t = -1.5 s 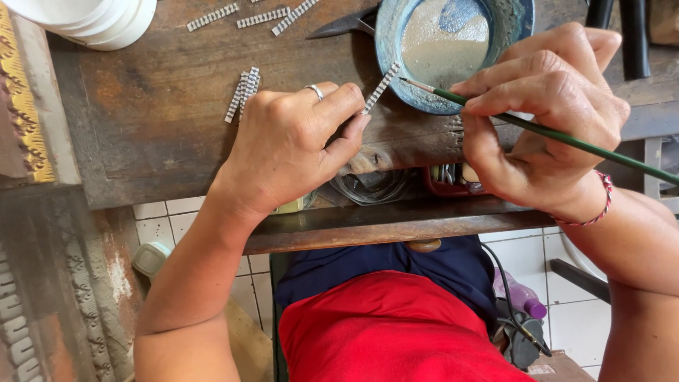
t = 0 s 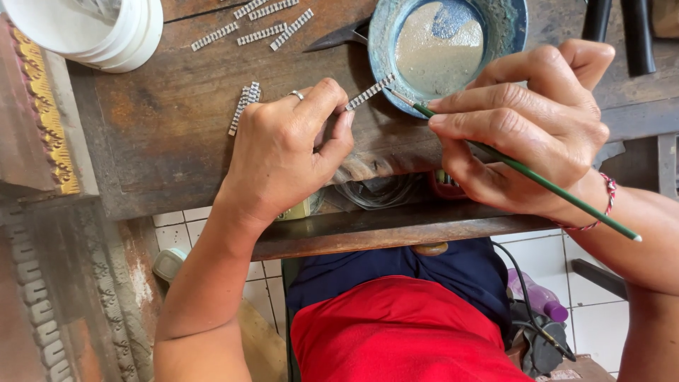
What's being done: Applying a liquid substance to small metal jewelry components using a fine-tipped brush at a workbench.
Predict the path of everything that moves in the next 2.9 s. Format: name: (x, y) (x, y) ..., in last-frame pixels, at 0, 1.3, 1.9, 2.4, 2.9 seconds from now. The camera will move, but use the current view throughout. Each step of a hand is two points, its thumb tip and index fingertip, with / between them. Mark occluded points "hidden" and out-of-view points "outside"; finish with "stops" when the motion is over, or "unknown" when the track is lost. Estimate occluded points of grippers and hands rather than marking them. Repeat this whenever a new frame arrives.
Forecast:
green fine-tipped brush: (513, 163) (506, 166) (507, 166) (508, 167) (538, 114)
right hand: (448, 126)/(436, 124) (439, 124)/(440, 129) (440, 118)/(443, 129) (441, 124)/(441, 129) (472, 95)/(512, 69)

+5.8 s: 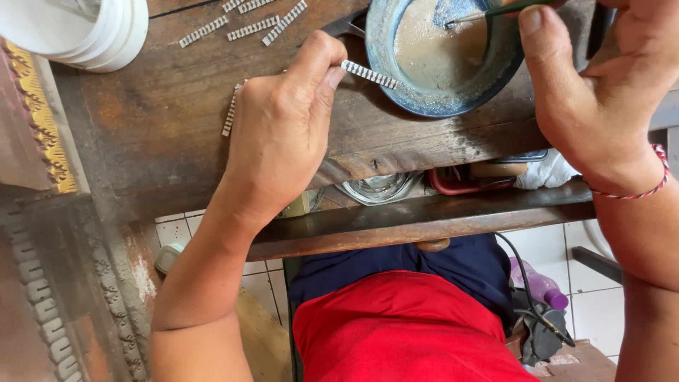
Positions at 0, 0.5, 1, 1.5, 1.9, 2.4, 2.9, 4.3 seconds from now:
green fine-tipped brush: hidden (555, 57) (540, 57) (537, 58) (537, 60) (536, 57) (538, 59) (557, 58)

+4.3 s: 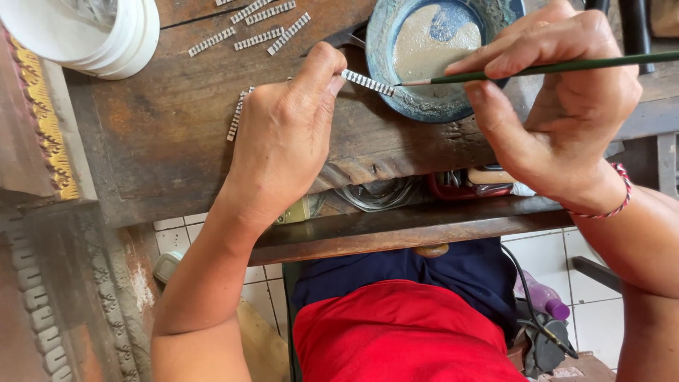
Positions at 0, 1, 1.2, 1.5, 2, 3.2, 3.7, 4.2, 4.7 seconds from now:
green fine-tipped brush: (543, 69) (530, 80) (531, 80) (528, 80) (528, 80) (527, 80) (535, 67) (529, 64) (528, 67)
right hand: (479, 67)/(508, 69) (468, 77)/(488, 81) (465, 74)/(486, 81) (466, 73)/(485, 82) (467, 73)/(488, 79) (468, 76)/(489, 81) (483, 68)/(517, 62) (464, 72)/(485, 69) (465, 74)/(484, 71)

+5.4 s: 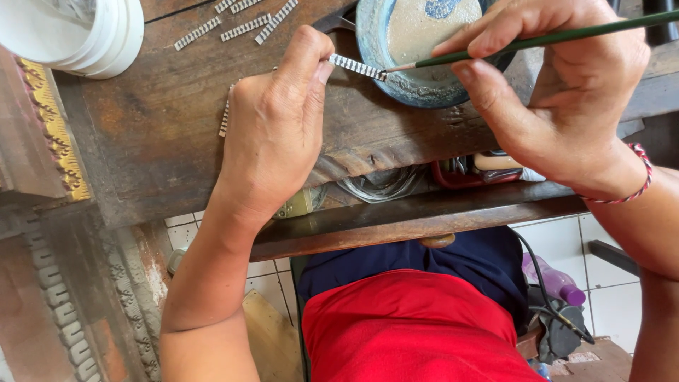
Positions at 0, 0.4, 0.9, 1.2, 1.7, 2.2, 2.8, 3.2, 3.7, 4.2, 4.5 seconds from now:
green fine-tipped brush: (532, 42) (532, 42) (532, 45) (531, 46) (531, 46) (543, 37) (535, 45) (533, 46) (536, 43) (538, 44) (534, 86)
right hand: (461, 54)/(482, 50) (464, 52)/(484, 46) (463, 53)/(482, 56) (464, 54)/(483, 54) (469, 57)/(485, 53) (487, 41)/(514, 41) (465, 54)/(481, 52) (467, 50)/(480, 56) (471, 47)/(494, 49) (475, 47)/(502, 49) (452, 58)/(449, 82)

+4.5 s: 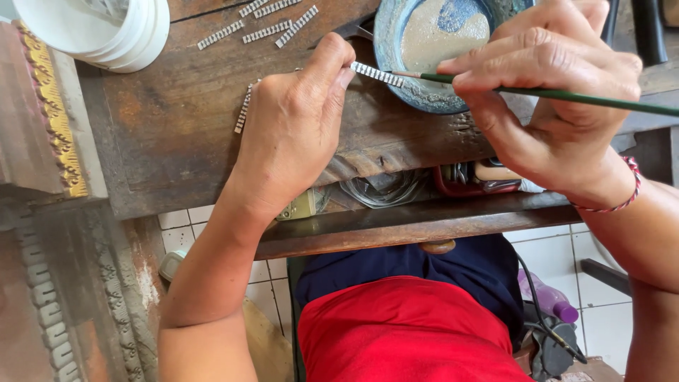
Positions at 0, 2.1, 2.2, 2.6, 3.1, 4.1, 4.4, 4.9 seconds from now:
green fine-tipped brush: (541, 92) hidden (513, 30) (537, 62) (536, 53) (528, 58) stops
small silver link strip: (377, 74) (397, 94) stops
left hand: (344, 70)/(343, 76) (368, 86)/(365, 88) stops

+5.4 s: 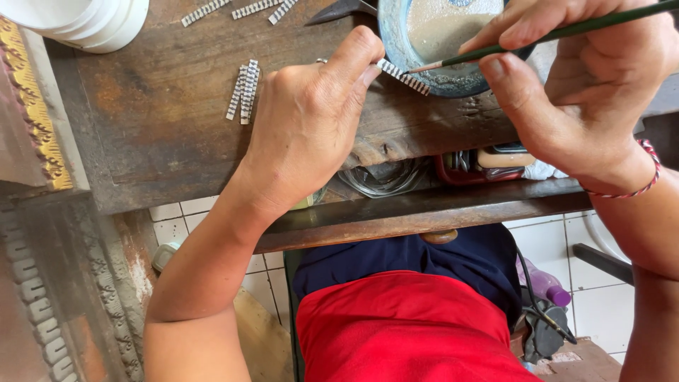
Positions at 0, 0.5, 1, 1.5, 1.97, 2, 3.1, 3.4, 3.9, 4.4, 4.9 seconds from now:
right hand: (489, 49)/(518, 40) (491, 47)/(521, 37) (488, 51)/(516, 39) (492, 48)/(527, 33) (496, 46)/(528, 30) (499, 47)/(531, 28) (490, 47)/(516, 39) stops

